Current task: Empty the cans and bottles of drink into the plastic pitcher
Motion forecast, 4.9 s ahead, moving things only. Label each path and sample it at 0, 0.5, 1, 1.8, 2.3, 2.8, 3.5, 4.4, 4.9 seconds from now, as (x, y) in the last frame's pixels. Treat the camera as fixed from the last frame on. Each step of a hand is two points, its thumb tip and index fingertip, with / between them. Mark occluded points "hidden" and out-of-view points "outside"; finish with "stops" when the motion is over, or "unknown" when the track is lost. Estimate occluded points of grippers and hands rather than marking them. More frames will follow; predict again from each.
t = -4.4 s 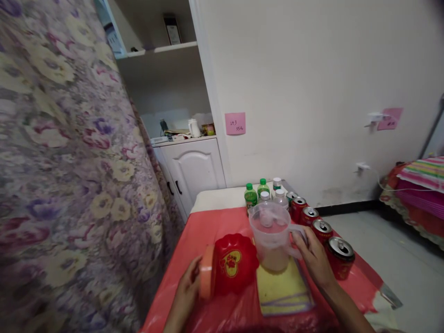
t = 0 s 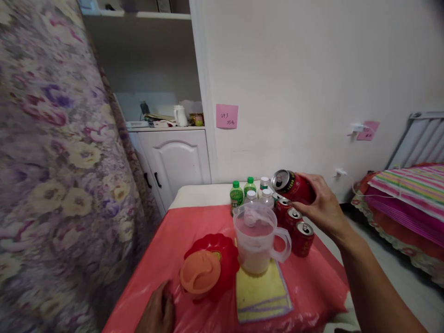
red drink can with dark rim: (293, 187) (282, 196) (279, 200) (276, 200) (278, 200) (276, 200) (276, 200) (275, 199) (275, 195)
right hand: (292, 200)/(296, 174) (288, 207)/(283, 183) (288, 209)/(280, 186) (288, 206)/(277, 186) (289, 207)/(277, 187) (289, 207)/(276, 187) (289, 205)/(276, 187) (290, 204)/(276, 185) (288, 199)/(273, 181)

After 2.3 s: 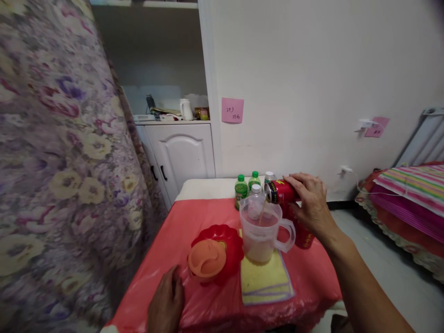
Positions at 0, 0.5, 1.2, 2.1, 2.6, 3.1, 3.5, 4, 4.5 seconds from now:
red drink can with dark rim: (283, 191) (282, 192) (282, 192) (281, 190) (280, 186) (280, 184) (281, 180) (274, 188) (263, 198)
right hand: (294, 198)/(283, 178) (294, 198)/(282, 179) (294, 197)/(282, 179) (295, 196)/(282, 177) (293, 191)/(280, 173) (296, 185)/(280, 170) (295, 179)/(279, 167) (289, 185)/(269, 173) (281, 192)/(256, 184)

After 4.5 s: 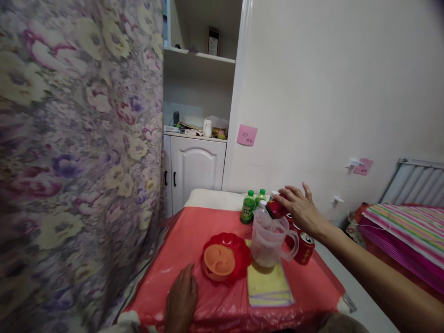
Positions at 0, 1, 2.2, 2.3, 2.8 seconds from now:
red drink can with dark rim: (278, 207) (276, 213) (282, 211) (281, 214) (292, 216)
right hand: (292, 204)/(273, 195) (284, 209)/(269, 204) (293, 210)/(278, 202) (293, 210)/(278, 202) (287, 229)/(290, 207)

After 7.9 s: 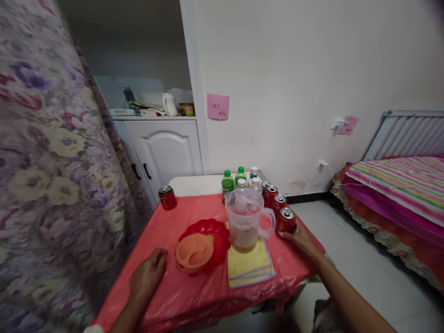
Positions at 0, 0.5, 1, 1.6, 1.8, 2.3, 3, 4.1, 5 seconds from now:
red drink can: hidden (293, 216) (284, 202) (271, 181) (269, 183) (262, 185) stops

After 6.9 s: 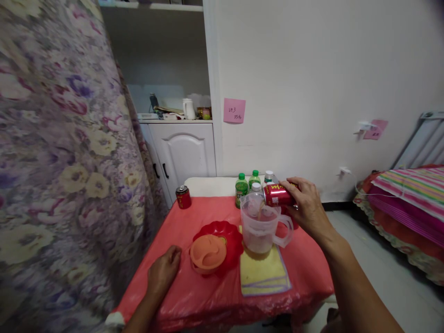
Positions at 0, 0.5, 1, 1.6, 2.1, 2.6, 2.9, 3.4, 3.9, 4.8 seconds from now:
red drink can: (280, 194) (279, 195) (281, 187) (286, 179) (283, 180) (270, 188) (264, 191) (258, 197) (259, 198) (271, 201)
right hand: (290, 200)/(279, 183) (291, 201)/(279, 184) (294, 191)/(281, 176) (300, 179)/(285, 166) (294, 180)/(280, 168) (282, 185)/(267, 175) (277, 187)/(259, 178) (271, 193)/(253, 186) (273, 194)/(255, 188) (283, 196)/(267, 186)

